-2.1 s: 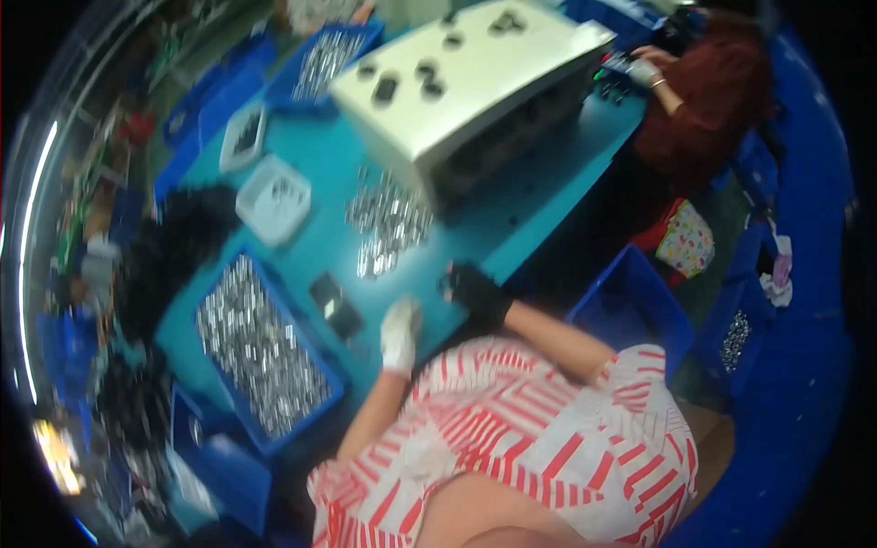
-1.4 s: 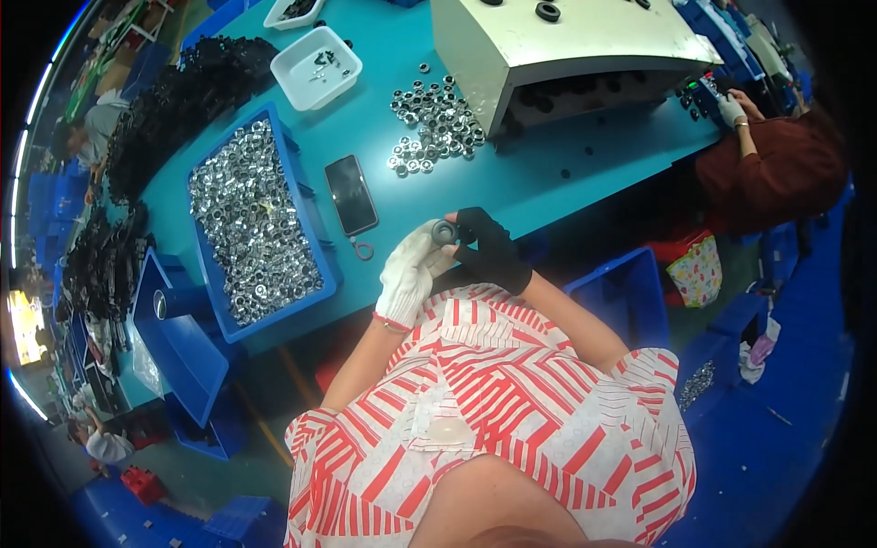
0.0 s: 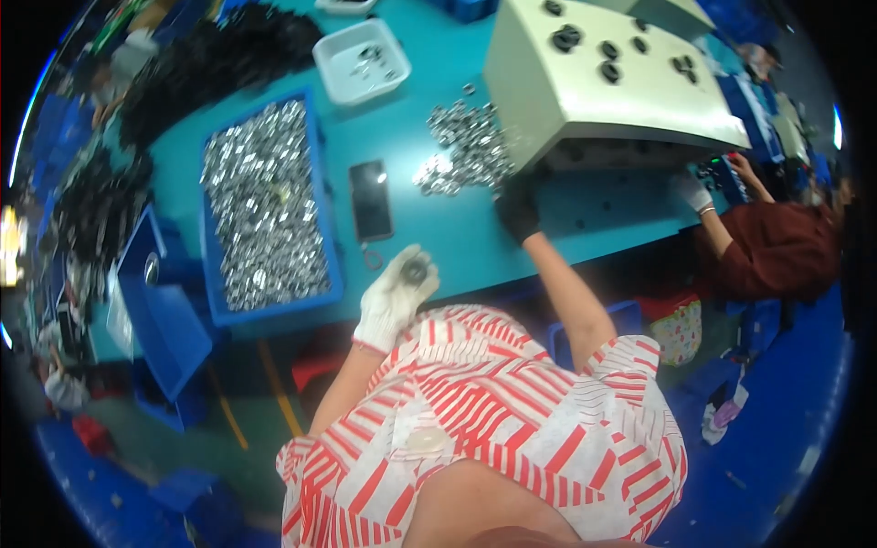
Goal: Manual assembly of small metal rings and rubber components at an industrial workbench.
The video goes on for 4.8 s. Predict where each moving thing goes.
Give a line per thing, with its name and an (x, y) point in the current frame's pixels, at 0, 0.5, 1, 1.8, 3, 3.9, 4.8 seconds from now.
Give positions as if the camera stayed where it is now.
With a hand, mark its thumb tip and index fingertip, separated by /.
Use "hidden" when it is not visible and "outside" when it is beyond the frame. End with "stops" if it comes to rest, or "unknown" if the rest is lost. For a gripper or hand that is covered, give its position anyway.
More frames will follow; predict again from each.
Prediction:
black rubber tire: (414, 271) (404, 276) (408, 276) (439, 284) (454, 273) (444, 280) hidden
shiny metal hub ring: hidden (482, 214) (478, 221) (474, 264) (462, 272) hidden hidden
left hand: (395, 256)/(420, 250) (366, 264)/(404, 254) (372, 263)/(409, 254) (429, 277)/(441, 268) (437, 272)/(448, 260) (453, 289)/(429, 246) (458, 285)/(454, 277)
right hand: (498, 199)/(500, 184) (484, 213)/(485, 205) (481, 220)/(482, 212) (474, 269)/(474, 256) (465, 284)/(468, 262) (457, 298)/(456, 274) (457, 295)/(458, 280)

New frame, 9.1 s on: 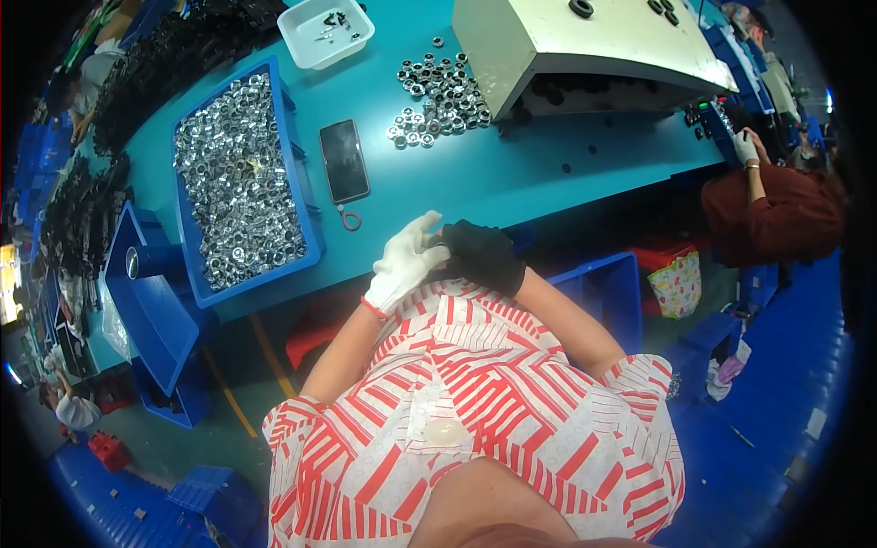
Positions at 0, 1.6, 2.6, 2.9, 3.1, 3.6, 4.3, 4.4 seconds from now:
black rubber tire: (436, 238) (475, 229) hidden hidden hidden hidden hidden hidden
black rubber tire: (507, 129) (507, 129) (507, 129) (505, 133) (505, 134) (441, 217) (432, 233) (433, 232)
left hand: (446, 248)/(437, 216) (423, 233)/(428, 225) (393, 255)/(396, 249) (374, 261)/(376, 252) (374, 259)/(376, 250) (423, 225)/(431, 217) (414, 232)/(426, 233) (413, 232)/(426, 233)
right hand: (441, 264)/(445, 241) (492, 211)/(468, 235) (489, 207)/(489, 200) (501, 135)/(509, 123) (500, 137)/(507, 128) (448, 221)/(439, 205) (448, 233)/(434, 225) (447, 235)/(434, 224)

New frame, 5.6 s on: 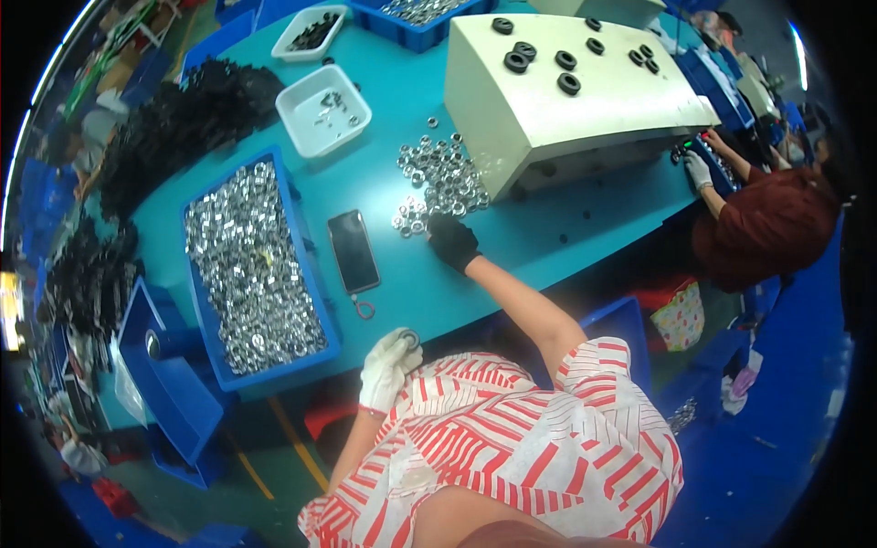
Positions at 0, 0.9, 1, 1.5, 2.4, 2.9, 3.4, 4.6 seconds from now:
black rubber tire: (410, 341) (455, 318) (459, 321) hidden hidden (459, 312) hidden (448, 323)
shiny metal hub ring: (429, 230) (446, 311) (450, 316) hidden hidden hidden hidden hidden
left hand: (405, 341)/(410, 329) (439, 315)/(441, 302) (444, 316)/(449, 303) (450, 325)/(437, 296) (454, 319)/(451, 309) (450, 304)/(452, 293) (454, 317)/(448, 302) (450, 319)/(452, 305)
right hand: (432, 234)/(432, 224) (447, 325)/(446, 309) (449, 330)/(449, 309) (449, 348)/(446, 323) (450, 334)/(447, 318) (458, 322)/(455, 297) (445, 337)/(447, 309) (452, 333)/(445, 304)

